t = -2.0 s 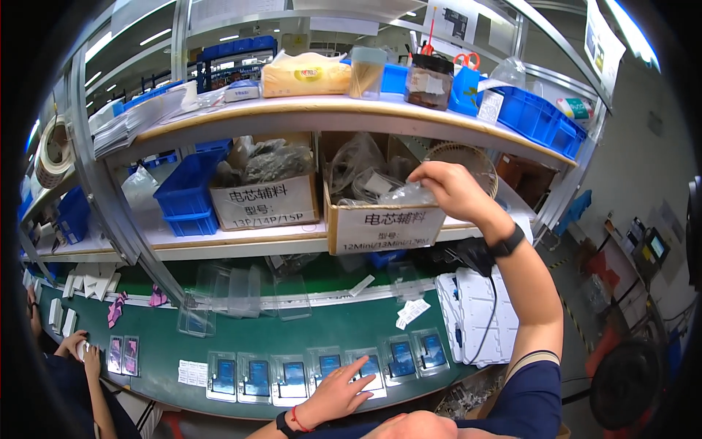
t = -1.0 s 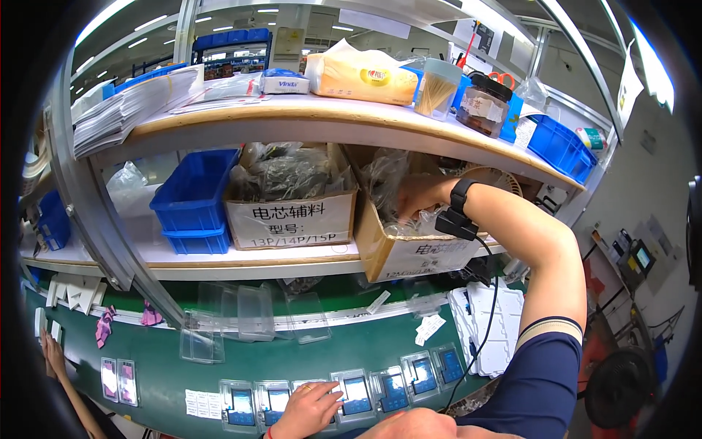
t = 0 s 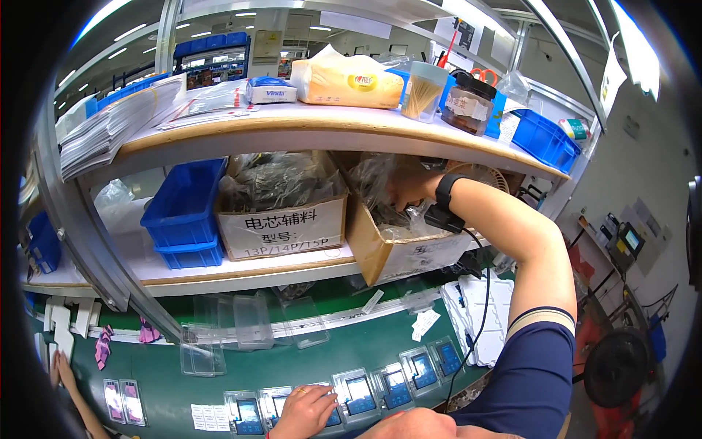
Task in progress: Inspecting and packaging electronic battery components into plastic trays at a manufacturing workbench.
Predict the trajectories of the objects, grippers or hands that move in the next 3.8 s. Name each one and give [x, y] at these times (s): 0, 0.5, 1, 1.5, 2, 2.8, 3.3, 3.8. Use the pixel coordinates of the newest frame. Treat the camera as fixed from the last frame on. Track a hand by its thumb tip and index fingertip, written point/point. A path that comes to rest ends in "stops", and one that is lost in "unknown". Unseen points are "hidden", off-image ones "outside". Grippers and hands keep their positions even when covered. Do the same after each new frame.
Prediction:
stack of black adhesive pads: hidden hidden hidden hidden hidden hidden [420, 186] [347, 342]
left hand: [338, 417]/[336, 402] [341, 417]/[339, 402] [344, 413]/[345, 403] [348, 425]/[341, 403] [339, 412]/[341, 404] [342, 411]/[343, 402] [349, 413]/[350, 404] [348, 378]/[321, 340]
right hand: [401, 211]/[401, 205] [403, 198]/[401, 194] [403, 191]/[399, 187] [397, 223]/[406, 211] [405, 198]/[402, 194] [410, 163]/[407, 152] [436, 183]/[426, 175] [360, 334]/[361, 332]

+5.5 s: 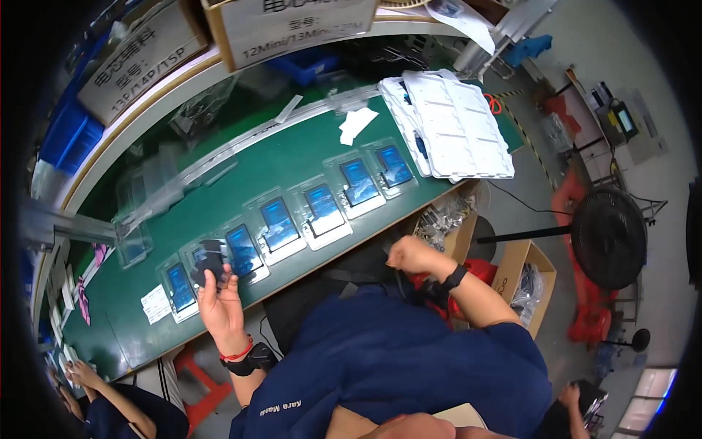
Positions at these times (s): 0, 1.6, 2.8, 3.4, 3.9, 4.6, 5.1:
stack of black adhesive pads: [211, 261] [193, 326] [218, 278] [222, 271] [245, 249] [275, 227] [304, 211]
left hand: [203, 274]/[205, 261] [198, 321]/[195, 317] [214, 275]/[215, 271] [227, 266]/[221, 260] [253, 246]/[248, 240] [281, 224]/[276, 219] [311, 208]/[312, 203]
right hand: [390, 264]/[395, 264] [178, 270]/[175, 253] [229, 260]/[233, 258] [241, 259]/[244, 253] [284, 211]/[286, 199] [324, 198]/[323, 187] [362, 184]/[366, 173]

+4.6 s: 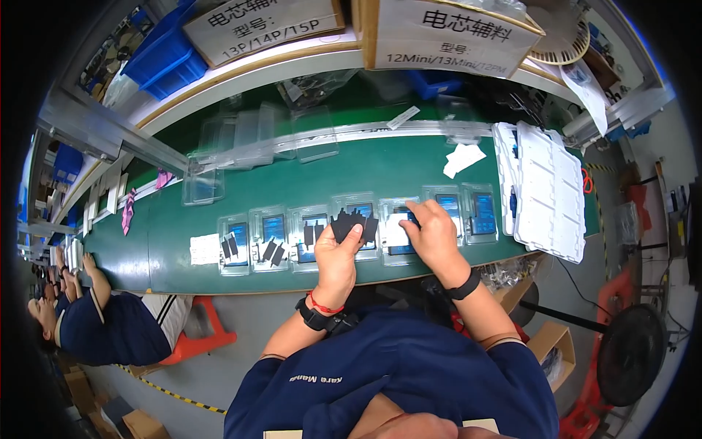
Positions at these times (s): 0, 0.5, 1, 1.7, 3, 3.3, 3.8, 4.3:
stack of black adhesive pads: [352, 227] [386, 223] [409, 224] [423, 226] hidden hidden hidden hidden
clear plastic bag: hidden hidden hidden hidden hidden hidden [487, 57] [504, 50]
black adhesive pad pair: hidden hidden [435, 224] [486, 222] stops
left hand: [359, 226]/[356, 220] [393, 223]/[395, 218] [412, 227]/[413, 222] [429, 238]/[422, 203] [349, 142]/[355, 133] [321, 135]/[325, 125] [359, 88]/[365, 80] [442, 38]/[446, 35]
right hand: [407, 217]/[411, 206] [446, 216]/[453, 206] [438, 225]/[438, 223] [432, 231]/[432, 228] outside [454, 5]/outside [521, 63]/[513, 59] [530, 53]/[513, 41]

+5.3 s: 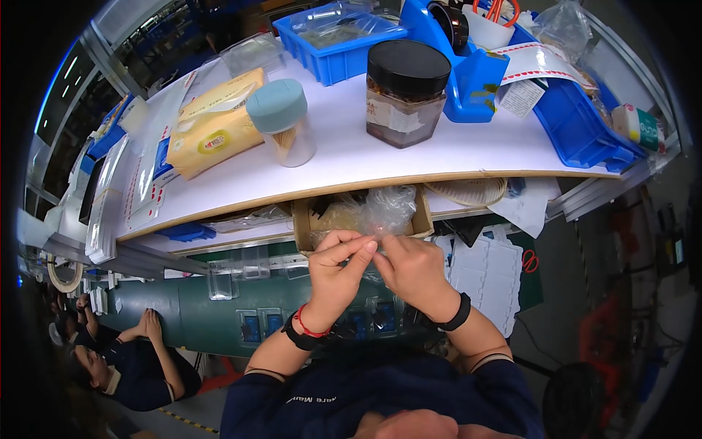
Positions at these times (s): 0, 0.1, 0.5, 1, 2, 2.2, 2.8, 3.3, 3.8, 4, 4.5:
clear plastic bag: [386, 217] [384, 217] [347, 241] [318, 303] [323, 282] [322, 284] [329, 275] [334, 283] [384, 274] [427, 295] [412, 359]
left hand: [372, 248]/[373, 237] [369, 245]/[370, 239] [318, 261]/[326, 258] [281, 309]/[289, 309] [311, 309]/[306, 297] [313, 305]/[310, 296] [318, 298]/[321, 293] [327, 303]/[320, 283] [297, 313]/[296, 304] [294, 317]/[294, 310] [306, 291]/[309, 287]
right hand: [379, 259]/[383, 240] [387, 252]/[393, 231] [402, 259]/[406, 249] [344, 286]/[338, 287] [337, 279]/[336, 282] [334, 282]/[337, 281] [334, 269]/[347, 277] [334, 291]/[329, 257] [397, 265]/[396, 263] [447, 285]/[445, 283] [427, 357]/[425, 353]

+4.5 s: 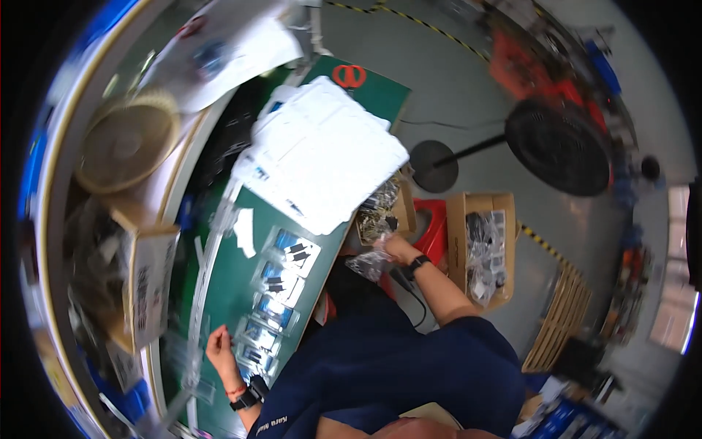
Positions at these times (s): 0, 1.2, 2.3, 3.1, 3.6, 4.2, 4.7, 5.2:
left hand: [224, 332]/[224, 327] [259, 398]/[255, 395] [253, 376]/[250, 376] [249, 396]/[247, 395] [240, 386]/[239, 386] [242, 387]/[244, 387] [241, 389]/[239, 388] [251, 387]/[244, 386]

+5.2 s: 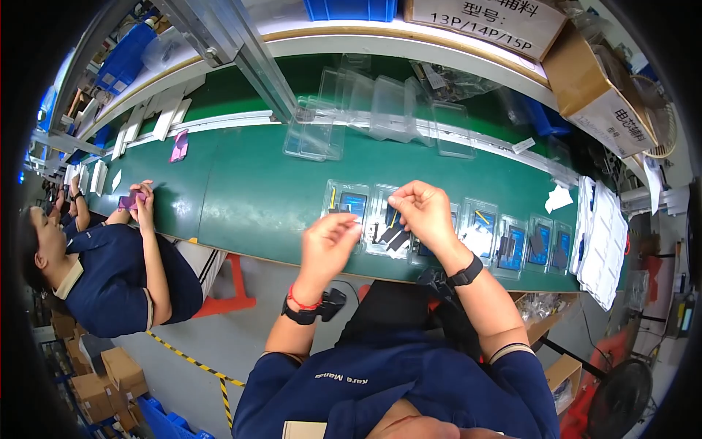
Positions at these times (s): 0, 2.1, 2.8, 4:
thin yellow strip: [483, 218] [476, 206] [463, 215] hidden
left hand: [359, 229]/[356, 217] [422, 219]/[421, 216] [406, 260]/[403, 248] [477, 292]/[489, 265]
right hand: [391, 200]/[393, 201] [480, 209]/[480, 211] [472, 212]/[479, 219] [512, 267]/[531, 249]

